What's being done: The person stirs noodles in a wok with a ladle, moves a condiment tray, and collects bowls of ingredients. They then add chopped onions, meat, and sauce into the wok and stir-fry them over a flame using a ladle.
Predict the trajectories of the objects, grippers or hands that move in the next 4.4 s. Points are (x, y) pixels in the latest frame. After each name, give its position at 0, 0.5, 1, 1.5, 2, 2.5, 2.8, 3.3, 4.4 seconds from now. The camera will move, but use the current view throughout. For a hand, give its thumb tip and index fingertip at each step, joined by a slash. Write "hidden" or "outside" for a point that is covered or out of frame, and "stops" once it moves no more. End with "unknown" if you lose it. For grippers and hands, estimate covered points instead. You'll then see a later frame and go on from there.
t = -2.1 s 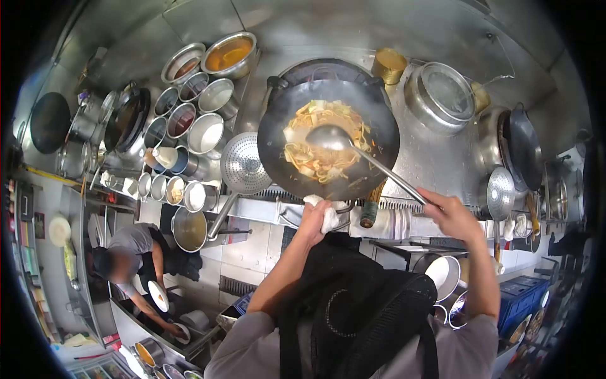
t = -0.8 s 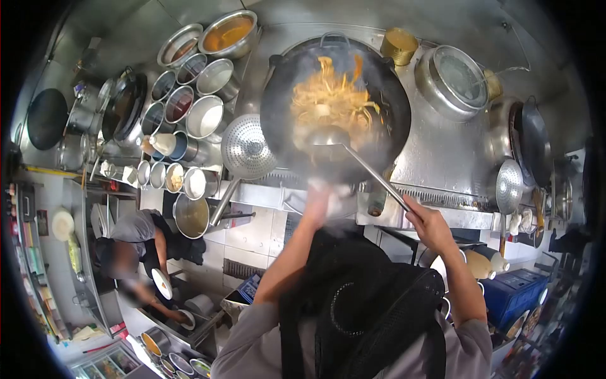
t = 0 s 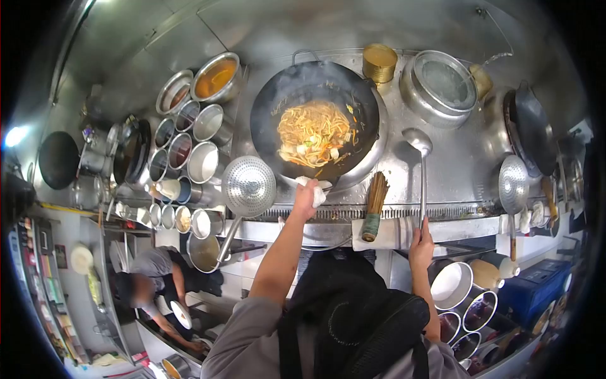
black wok with noodles: (315, 121) (324, 125) (333, 137) (337, 135) (339, 136) (345, 138) (349, 141) (348, 145) (355, 151)
steel ladle with wooden handle: (423, 180) (419, 199) stops
left hand: (317, 180)/(317, 177) (314, 181)/(320, 182) (311, 182)/(319, 184) (309, 182)/(320, 185) (312, 182)/(321, 184) (309, 180)/(323, 180) (312, 180)/(327, 179) stops
right hand: (418, 230)/(427, 216) (385, 254)/(385, 253) (387, 246)/(387, 241) (388, 244)/(387, 239) stops

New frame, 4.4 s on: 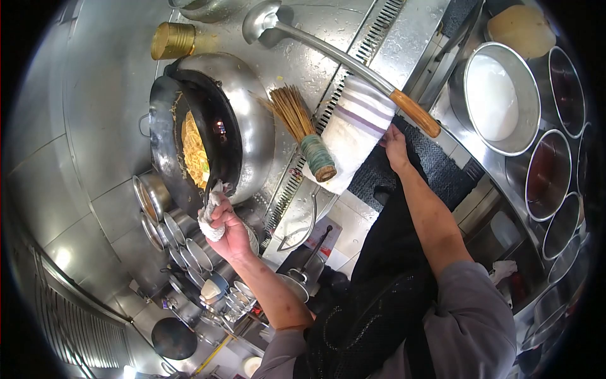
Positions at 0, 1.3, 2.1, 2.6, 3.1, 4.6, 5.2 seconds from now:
black wok with noodles: (187, 147) (188, 145) (189, 144) (189, 145) (180, 151) (179, 180) (186, 206)
steel ladle with wooden handle: (342, 58) (342, 58) (342, 58) (342, 58) (342, 58) (214, 142) (238, 156)
small white cloth: (210, 219) (210, 219) (211, 218) (212, 218) (238, 210) (251, 215) (267, 259)
left hand: (204, 215)/(213, 191) (201, 211)/(212, 195) (202, 211)/(214, 193) (202, 211)/(212, 193) (222, 199)/(229, 196) (231, 210)/(233, 204) (246, 248)/(241, 235)
right hand: (386, 123)/(377, 125) (385, 125)/(377, 125) (385, 125)/(378, 124) (383, 126)/(378, 122) (370, 201)/(366, 189) (219, 204)/(196, 180) (236, 226)/(207, 196)

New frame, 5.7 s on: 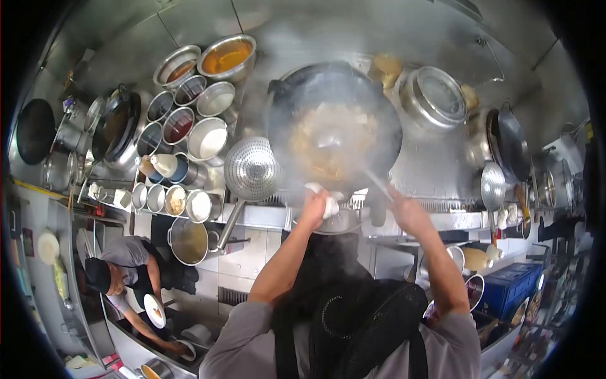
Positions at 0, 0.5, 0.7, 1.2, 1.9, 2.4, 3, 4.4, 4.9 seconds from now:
black wok with noodles: (334, 128) (328, 116) (328, 114) (327, 115) (325, 115) stops
steel ladle with wooden handle: (365, 171) (388, 136) (367, 129) (369, 154) (383, 146) (366, 145) (342, 141) (387, 151) (391, 140)
small white cloth: (328, 202) (326, 177) stops
left hand: (326, 192)/(327, 190) (326, 167)/(322, 164) (325, 168)/(323, 165) (326, 170)/(322, 165) (325, 168)/(321, 165) (324, 167)/(320, 163) stops
right hand: (392, 207)/(391, 189) (392, 163)/(396, 152) (369, 136)/(367, 132) (407, 182)/(400, 165) (399, 181)/(402, 170) (360, 164)/(363, 154) (357, 163)/(355, 150) (412, 189)/(410, 173) (414, 168)/(411, 152)

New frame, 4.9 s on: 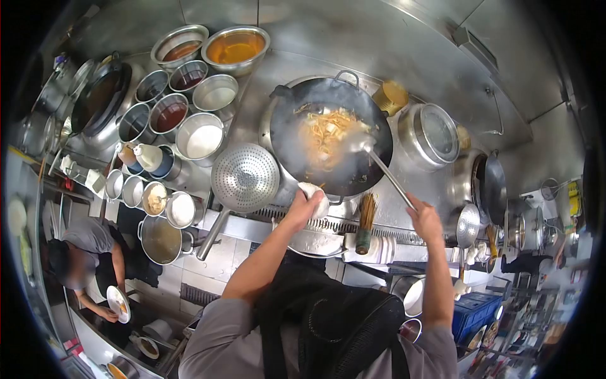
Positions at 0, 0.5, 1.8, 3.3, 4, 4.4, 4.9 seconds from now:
black wok with noodles: (330, 137) (332, 135) (333, 140) (338, 162) (338, 136) (340, 151) (334, 177)
steel ladle with wooden handle: (386, 172) (356, 161) (385, 191) (369, 205) (359, 189) (358, 197) (386, 217)
small white cloth: (318, 200) (319, 201) (325, 204) (328, 237) (323, 200) (321, 214) (319, 257)
left hand: (320, 191)/(313, 187) (320, 191)/(313, 188) (328, 191)/(328, 186) (329, 224)/(329, 223) (328, 190)/(326, 188) (322, 205)/(324, 198) (326, 238)/(325, 225)
right hand: (410, 209)/(411, 194) (359, 191)/(364, 179) (400, 244)/(403, 229) (391, 243)/(392, 224) (374, 230)/(374, 213) (384, 241)/(383, 223) (412, 251)/(410, 233)

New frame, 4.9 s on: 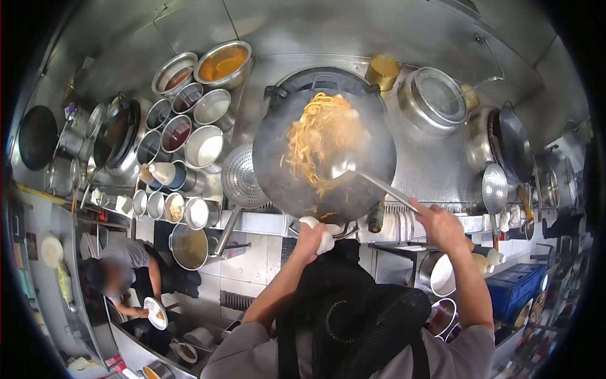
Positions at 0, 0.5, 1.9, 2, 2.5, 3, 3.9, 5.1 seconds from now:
black wok with noodles: (325, 156) (334, 135) (330, 147) (328, 154) (326, 119) (325, 117) (322, 116) (319, 117)
steel ladle with wooden handle: (381, 185) (358, 163) (363, 173) (362, 182) (392, 156) (331, 146) (377, 137) (351, 154)
small white cloth: (323, 238) (331, 209) (328, 223) (321, 239) (320, 184) (319, 183) (318, 181) (315, 179)
left hand: (326, 217)/(325, 205) (330, 204)/(331, 201) (326, 213)/(328, 208) (322, 223)/(324, 217) (321, 173)/(320, 171) stops
right hand: (416, 218)/(411, 198) (392, 205)/(387, 184) (400, 211)/(396, 196) (398, 224)/(397, 207) (403, 202)/(407, 187) (368, 173)/(362, 156) (404, 174)/(404, 160) (394, 182)/(384, 168)

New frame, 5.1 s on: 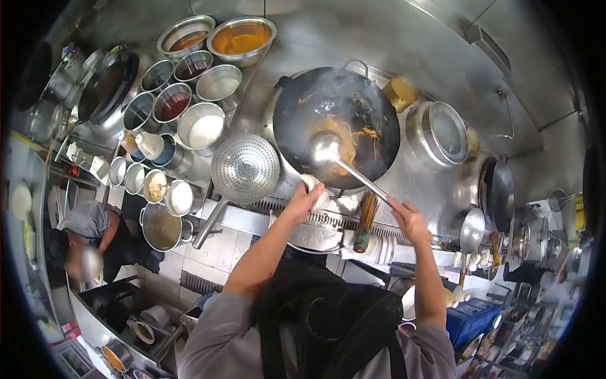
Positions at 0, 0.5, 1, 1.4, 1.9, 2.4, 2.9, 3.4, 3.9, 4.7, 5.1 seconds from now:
black wok with noodles: (336, 128) (338, 129) (335, 160) (330, 179) (341, 173) (341, 147) (341, 128) (339, 132) (338, 134) (336, 132) (335, 130)
steel ladle with wooden handle: (360, 176) (398, 180) (382, 237) (362, 209) (383, 233) (365, 210) (386, 202) (352, 152) (390, 183) (405, 183) (376, 167)
small white cloth: (316, 190) (320, 194) (328, 230) (310, 260) (324, 241) (319, 222) (319, 194) (323, 198) (322, 199) (319, 196) (310, 186)
left hand: (322, 184)/(318, 181) (324, 182)/(322, 178) (329, 214)/(331, 210) (317, 244)/(316, 239) (327, 227)/(329, 226) (322, 215)/(319, 207) (324, 186)/(322, 181) (326, 185)/(327, 184) (323, 186)/(320, 182) (323, 188)/(315, 181) (317, 185)/(311, 180)
right hand: (394, 214)/(390, 199) (414, 231)/(418, 217) (428, 282)/(426, 265) (382, 253)/(385, 236) (422, 271)/(418, 253) (378, 267)/(384, 251) (390, 253)/(396, 240) (361, 183)/(362, 173) (426, 230)/(425, 215) (430, 215)/(430, 203) (373, 197)/(381, 184)

